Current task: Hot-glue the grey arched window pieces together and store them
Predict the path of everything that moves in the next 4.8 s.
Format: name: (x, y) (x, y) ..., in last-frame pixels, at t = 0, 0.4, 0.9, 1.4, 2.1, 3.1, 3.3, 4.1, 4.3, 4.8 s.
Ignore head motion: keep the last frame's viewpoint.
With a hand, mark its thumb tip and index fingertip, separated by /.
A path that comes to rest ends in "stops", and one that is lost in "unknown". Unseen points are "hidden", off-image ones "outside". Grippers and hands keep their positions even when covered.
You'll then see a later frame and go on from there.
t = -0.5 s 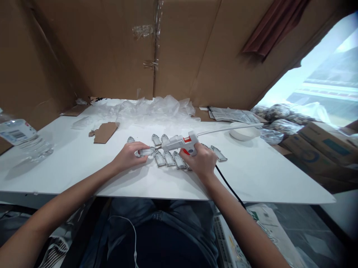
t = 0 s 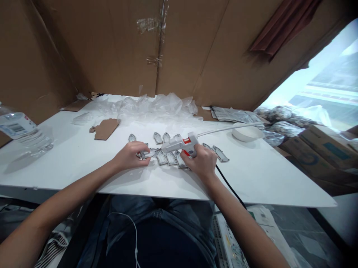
white hot glue gun with red trigger: (181, 144) (180, 145) (180, 146) (181, 145) (177, 148) (177, 149) (177, 148) (177, 148) (177, 148) (190, 138)
grey arched window piece: (148, 154) (149, 154) (149, 154) (150, 151) (152, 155) (152, 156) (152, 156) (153, 156) (152, 154) (141, 136)
left hand: (148, 157)/(149, 154) (148, 157)/(149, 154) (149, 157)/(149, 155) (148, 155)/(151, 147) (153, 160)/(157, 144) (154, 161)/(158, 144) (153, 161)/(158, 144) (154, 162)/(157, 144) (152, 159)/(155, 141) (143, 138)/(139, 124)
right hand: (184, 150)/(193, 152) (183, 151)/(192, 153) (183, 151)/(192, 153) (183, 150)/(192, 151) (182, 152)/(190, 155) (181, 153)/(190, 157) (180, 152)/(191, 157) (180, 153)/(190, 157) (181, 152)/(191, 157) (190, 144)/(198, 148)

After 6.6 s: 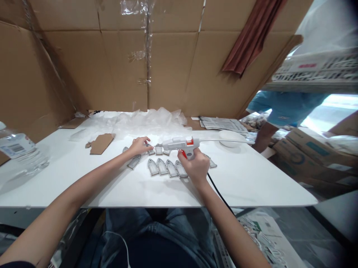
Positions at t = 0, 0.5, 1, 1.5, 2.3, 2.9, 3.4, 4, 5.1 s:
white hot glue gun with red trigger: (182, 144) (182, 144) (181, 145) (181, 146) (181, 146) (180, 146) (171, 151) (169, 154) (169, 153)
grey arched window piece: (151, 150) (151, 150) (151, 150) (151, 150) (149, 150) (147, 151) (145, 161) stops
left hand: (153, 147)/(150, 142) (151, 147)/(150, 143) (150, 147)/(150, 144) (150, 149)/(150, 143) (151, 154)/(151, 144) (146, 160)/(147, 136) (145, 171)/(145, 143) stops
right hand: (182, 151)/(189, 153) (181, 151)/(189, 154) (181, 151)/(189, 153) (181, 151)/(189, 153) (181, 151)/(188, 154) (180, 152)/(187, 154) (174, 156)/(182, 156) stops

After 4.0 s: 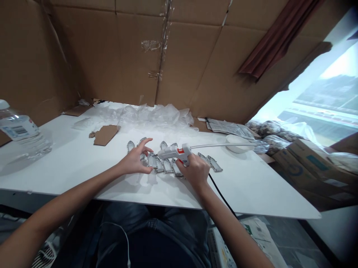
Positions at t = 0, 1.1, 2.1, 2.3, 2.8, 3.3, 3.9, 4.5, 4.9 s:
white hot glue gun with red trigger: (176, 153) (176, 152) (174, 155) (174, 155) (174, 155) (174, 155) (177, 153) (180, 150) (191, 145)
grey arched window piece: (152, 160) (152, 160) (151, 153) (151, 153) (152, 155) (151, 153) (149, 149) (147, 148) (152, 145)
left hand: (152, 168)/(152, 140) (151, 169)/(153, 140) (148, 163)/(155, 140) (148, 163)/(155, 140) (149, 163)/(156, 143) (149, 163)/(155, 141) (148, 160)/(149, 134) (149, 159)/(146, 133) (154, 152)/(152, 131)
right hand: (180, 158)/(187, 161) (181, 157)/(188, 159) (179, 159)/(186, 161) (178, 159)/(186, 162) (179, 159)/(186, 162) (178, 158)/(186, 160) (181, 157)/(188, 160) (183, 155)/(190, 158) (191, 151)/(198, 154)

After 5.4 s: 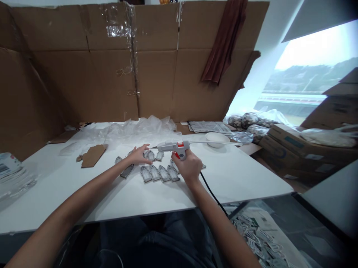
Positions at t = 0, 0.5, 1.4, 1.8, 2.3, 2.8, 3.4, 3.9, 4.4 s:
white hot glue gun with red trigger: (175, 147) (172, 148) (164, 155) (164, 155) (163, 155) (164, 154) (162, 157) (162, 156) (167, 151)
grey arched window piece: (150, 156) (141, 158) (142, 165) (142, 165) (143, 165) (140, 161) (140, 159) stops
left hand: (152, 163)/(150, 145) (144, 165)/(138, 141) (146, 173)/(141, 145) (146, 173)/(142, 147) (146, 173)/(142, 147) (145, 171)/(142, 146) (141, 167)/(144, 149) (143, 169)/(143, 149) (142, 168)/(138, 153)
right hand: (175, 152)/(181, 151) (173, 154)/(180, 153) (168, 160)/(174, 160) (168, 160)/(174, 160) (167, 160)/(173, 158) (168, 160)/(174, 158) (165, 162)/(172, 161) (166, 162)/(172, 160) (169, 157)/(176, 157)

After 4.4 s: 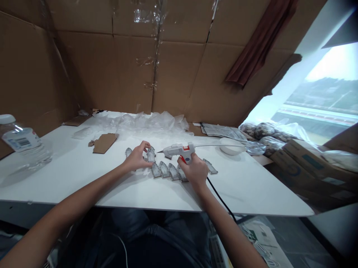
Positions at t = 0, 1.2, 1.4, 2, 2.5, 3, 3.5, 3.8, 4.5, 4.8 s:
left hand: (153, 164)/(150, 148) (149, 154)/(149, 145) (149, 153)/(151, 145) (152, 162)/(155, 141) (150, 161)/(158, 144) (149, 161)/(158, 144) (150, 161)/(156, 143) (150, 161)/(156, 143) (150, 159)/(153, 141) (151, 158)/(150, 139)

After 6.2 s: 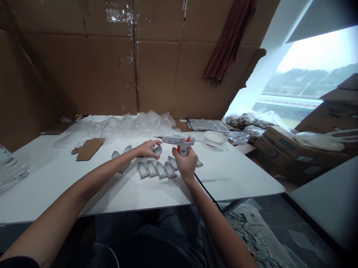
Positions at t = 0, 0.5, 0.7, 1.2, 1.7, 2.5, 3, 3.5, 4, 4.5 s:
white hot glue gun with red trigger: (179, 141) (180, 141) (179, 141) (172, 144) (162, 151) (161, 153) (162, 152) (162, 151) (160, 154) (160, 154)
grey arched window piece: (157, 151) (145, 147) (137, 151) (135, 156) (135, 162) (136, 162) (135, 162) (135, 158) stops
left hand: (158, 158)/(162, 145) (148, 156)/(147, 141) (140, 160)/(140, 150) (139, 166)/(137, 149) (140, 171)/(135, 148) (140, 169)/(135, 148) (141, 170)/(135, 148) (138, 167)/(136, 146) stops
right hand: (174, 148)/(179, 151) (175, 148)/(180, 151) (173, 148)/(178, 151) (169, 151)/(175, 154) (164, 157)/(171, 158) (164, 158)/(171, 160) (164, 156)/(171, 157) (164, 156)/(172, 157) (162, 159)/(169, 158) (163, 159)/(169, 159)

